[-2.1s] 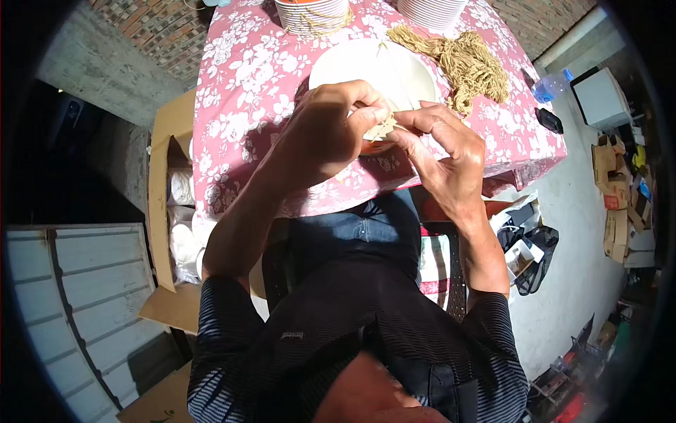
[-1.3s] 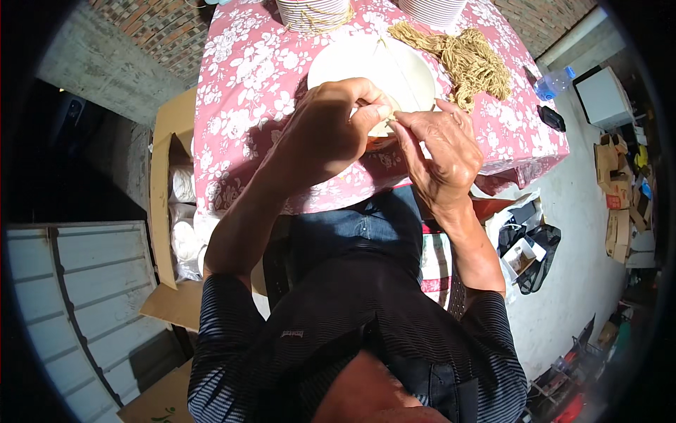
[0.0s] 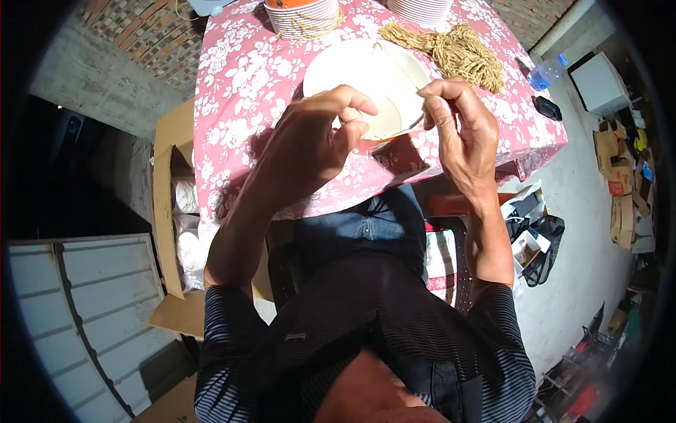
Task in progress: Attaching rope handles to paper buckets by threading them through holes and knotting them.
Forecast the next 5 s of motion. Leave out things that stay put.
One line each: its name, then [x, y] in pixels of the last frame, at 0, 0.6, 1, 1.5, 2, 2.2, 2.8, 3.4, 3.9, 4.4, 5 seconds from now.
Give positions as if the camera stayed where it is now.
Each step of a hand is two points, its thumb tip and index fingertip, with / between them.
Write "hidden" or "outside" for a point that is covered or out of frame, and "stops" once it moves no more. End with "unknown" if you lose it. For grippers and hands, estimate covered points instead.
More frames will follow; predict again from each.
orange and teal paper bucket: [367, 91] [375, 93] [362, 88] [345, 97] [329, 125] [299, 89] outside outside outside stops
orange and teal paper bucket: hidden hidden hidden outside outside outside outside outside outside outside [359, 69]
tan rope handle: [416, 118] [390, 144] [393, 132] [384, 123] [339, 73] [307, 45] outside hidden hidden hidden hidden
left hand: [355, 123]/[365, 118] [358, 119]/[367, 118] [396, 118]/[396, 98] [369, 127]/[366, 120] [285, 58]/[287, 62] [260, 25]/[261, 29] outside outside outside outside [358, 113]/[371, 104]
right hand: [426, 100]/[423, 94] [399, 143]/[397, 130] [397, 119]/[400, 110] [392, 119]/[396, 112] [368, 161]/[390, 101] [332, 152]/[321, 90] outside outside unknown

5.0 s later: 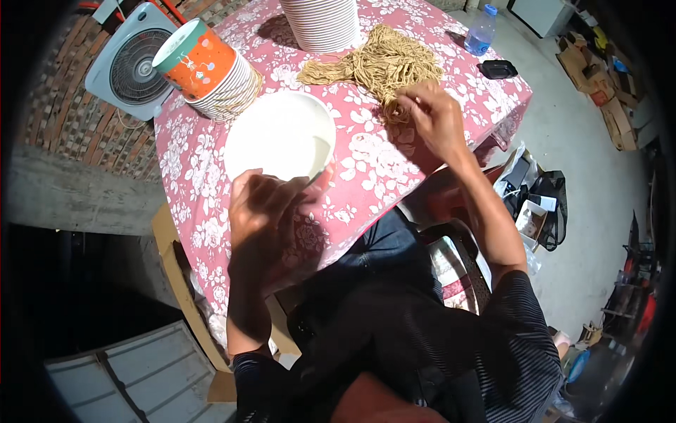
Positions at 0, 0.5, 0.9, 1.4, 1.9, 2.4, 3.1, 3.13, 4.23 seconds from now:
orange and teal paper bucket: [282, 143] [285, 147] [285, 147] [285, 147] [285, 147] [285, 147] [285, 147] [285, 147] [287, 176]
tan rope handle: hidden [404, 89] [413, 150] [387, 180] [383, 198] [373, 205] [370, 218] [372, 212] [334, 170]
left hand: [294, 192]/[300, 179] [296, 209]/[296, 199] [387, 199]/[365, 155] [366, 200]/[372, 190] [378, 210]/[381, 207] [373, 217]/[376, 222] [298, 223]/[292, 207] [283, 215]/[275, 199] [273, 197]/[281, 181]
right hand: [403, 102]/[399, 91] [410, 85]/[410, 84] [417, 152]/[411, 155] [401, 173]/[392, 186] [390, 189]/[376, 194] [377, 206]/[364, 204] [382, 217]/[380, 219] [384, 213]/[382, 215] [343, 176]/[344, 173]

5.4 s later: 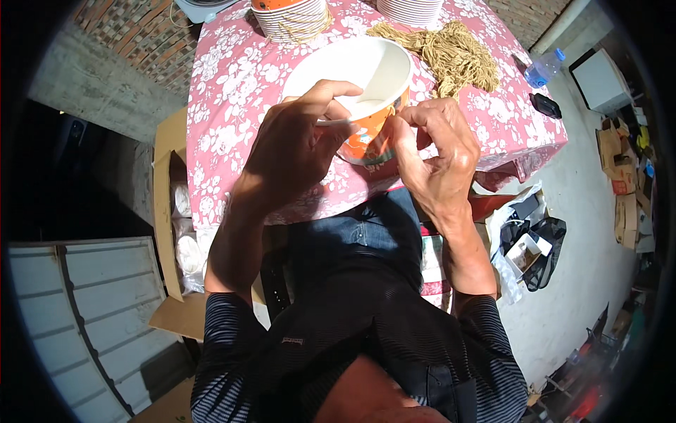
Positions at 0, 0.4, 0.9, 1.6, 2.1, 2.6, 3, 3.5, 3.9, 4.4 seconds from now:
orange and teal paper bucket: [356, 97] [359, 98] [340, 95] [344, 93] [349, 96] [344, 98] [341, 100] [317, 97] [305, 97] [316, 96]
tan rope handle: [396, 114] [399, 115] [392, 121] [396, 129] [379, 118] [383, 111] [394, 106] [406, 106] [398, 122] [382, 126]
left hand: [350, 128]/[356, 97] [354, 131]/[361, 97] [373, 118]/[378, 115] [391, 124]/[381, 123] [364, 112]/[361, 115] [365, 105]/[358, 101] [395, 132]/[393, 123] [399, 112]/[399, 112] [390, 116]/[386, 116] [381, 109]/[375, 113]
right hand: [401, 121]/[405, 117] [406, 125]/[409, 123] [401, 127]/[405, 122] [404, 135]/[406, 130] [396, 137]/[397, 111] [384, 122]/[381, 120] [399, 108]/[389, 103] [382, 107]/[381, 90] [435, 120]/[421, 121] [382, 140]/[384, 123]

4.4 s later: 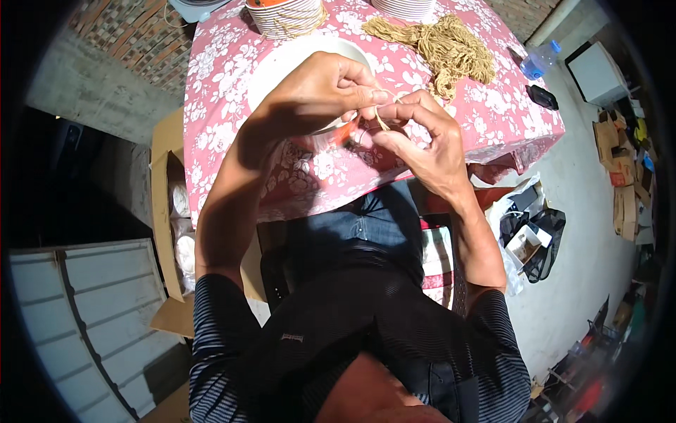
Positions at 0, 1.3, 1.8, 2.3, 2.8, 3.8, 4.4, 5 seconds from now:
orange and teal paper bucket: [314, 90] [297, 94] stops
tan rope handle: [380, 118] [384, 125] [361, 119] [352, 113] [353, 110] [359, 119] stops
left hand: [379, 101]/[373, 105] [369, 125]/[371, 120] [352, 112]/[350, 113] [344, 107]/[340, 107] [342, 105]/[337, 101] [337, 112]/[345, 113] [344, 107]/[343, 117] [348, 115]/[347, 113]
right hand: [381, 132]/[383, 115] [390, 128]/[388, 119] [368, 124]/[365, 111] [355, 120]/[356, 118] [351, 124]/[354, 123] [366, 121]/[366, 121] [370, 121]/[373, 113] [357, 126]/[370, 117]

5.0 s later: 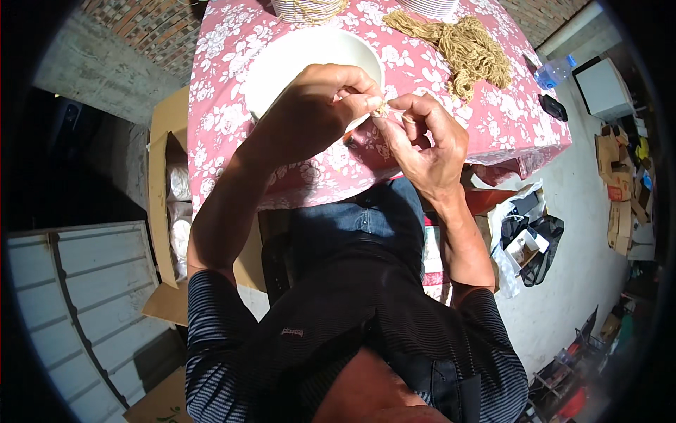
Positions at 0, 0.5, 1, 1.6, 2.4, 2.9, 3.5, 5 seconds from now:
orange and teal paper bucket: [315, 81] [316, 82] [319, 82] [312, 80] [361, 74] [320, 85] [305, 85] [290, 66]
tan rope handle: [381, 109] [382, 111] [381, 117] [387, 119] [454, 84] [458, 103] [416, 90] [371, 83]
left hand: [375, 106]/[372, 104] [374, 103]/[371, 107] [370, 108]/[371, 108] [375, 125]/[380, 115] [320, 104]/[337, 97] [260, 82]/[283, 55] [412, 118]/[397, 80] [296, 96]/[299, 82]
right hand: [382, 117]/[396, 110] [382, 117]/[397, 108] [389, 118]/[398, 117] [402, 124]/[405, 121] [450, 53]/[447, 65] [487, 86]/[475, 62] [437, 78]/[417, 58] [392, 77]/[387, 70]

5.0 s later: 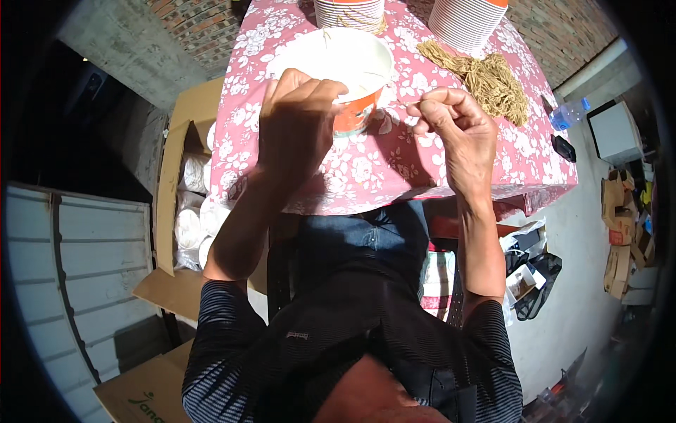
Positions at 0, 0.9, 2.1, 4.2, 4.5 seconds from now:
orange and teal paper bucket: [336, 77] [332, 92] stops
tan rope handle: [407, 106] [370, 113] [379, 111] [381, 131] [371, 121]
left hand: [335, 106]/[340, 94] [349, 108]/[352, 92] [350, 120]/[344, 101] [369, 121]/[364, 120] [355, 117]/[350, 118]
right hand: [426, 104]/[422, 96] [382, 113]/[380, 106] [388, 118]/[391, 111] [382, 137]/[390, 122] [394, 130]/[387, 108]

